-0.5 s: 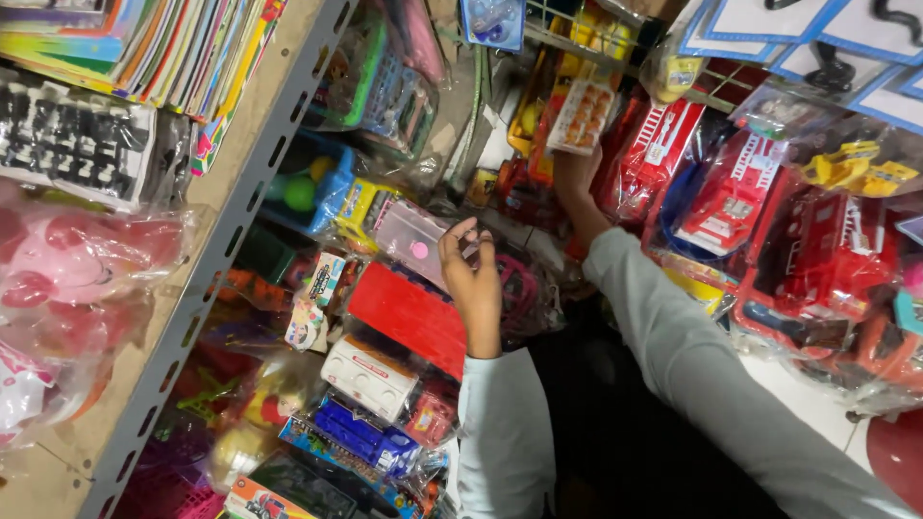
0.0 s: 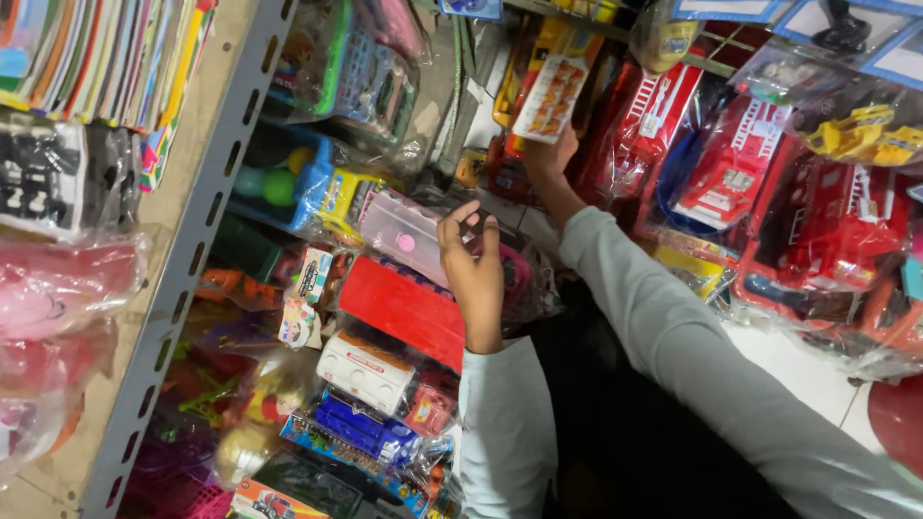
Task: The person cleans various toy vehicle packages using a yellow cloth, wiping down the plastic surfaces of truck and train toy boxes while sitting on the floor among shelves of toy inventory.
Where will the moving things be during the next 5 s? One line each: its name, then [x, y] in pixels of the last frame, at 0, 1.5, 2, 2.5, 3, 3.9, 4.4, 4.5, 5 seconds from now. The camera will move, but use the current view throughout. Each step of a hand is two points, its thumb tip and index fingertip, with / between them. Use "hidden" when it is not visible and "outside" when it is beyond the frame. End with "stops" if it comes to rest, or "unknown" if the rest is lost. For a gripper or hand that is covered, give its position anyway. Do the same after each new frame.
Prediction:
yellow and red dump truck package with balls: [537, 95] [550, 117] [552, 117] [552, 117] [552, 113] [548, 90] [546, 96] stops
left hand: [492, 221]/[478, 205] [483, 206]/[471, 191] [477, 215]/[464, 200] [487, 225]/[471, 213] [530, 222]/[490, 196] [550, 146]/[515, 122] [544, 152]/[513, 132] [550, 154]/[513, 141] [551, 161]/[509, 138]
right hand: [547, 118]/[552, 109] [590, 122]/[572, 108] [566, 155]/[571, 148] [620, 141]/[703, 115] [575, 160]/[591, 134] [553, 144]/[570, 115] [559, 144]/[571, 116] [559, 144]/[571, 117] [558, 140]/[598, 94]

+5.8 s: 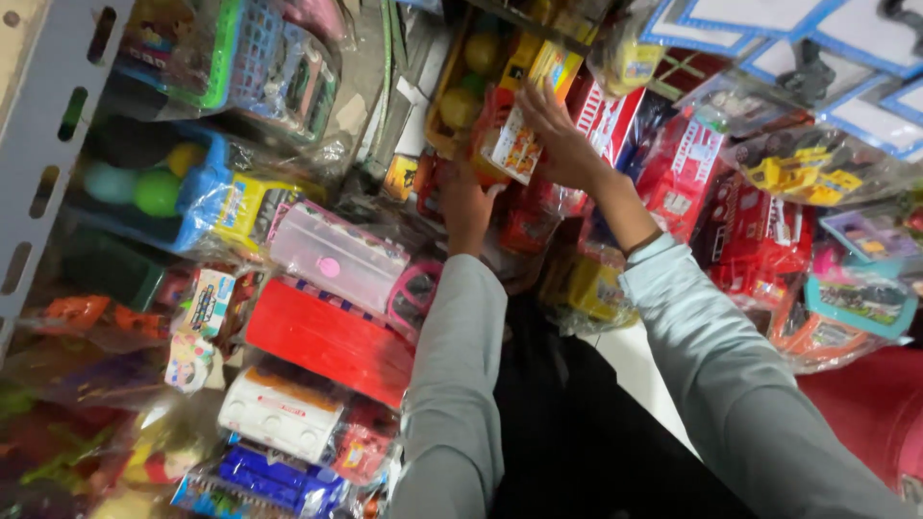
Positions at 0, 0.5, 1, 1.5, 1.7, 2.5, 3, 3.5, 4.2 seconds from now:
yellow and red dump truck package with balls: [495, 110] [529, 182] stops
bagged red fire truck with white ladder: [601, 127] [619, 124] [570, 155] [506, 290] [292, 311] [337, 339] stops
orange toy truck package: hidden [589, 265] [589, 265] [589, 265] [589, 265] [589, 265] [606, 156] [628, 198] hidden
left hand: [504, 187]/[463, 151] [484, 210]/[449, 170] outside outside outside outside outside outside outside
right hand: [539, 156]/[516, 98] [576, 166]/[656, 136] [587, 179]/[656, 150] [558, 421]/[607, 330] [359, 415]/[343, 340] [577, 214]/[578, 203] [522, 220]/[542, 205] [567, 230]/[582, 197] outside

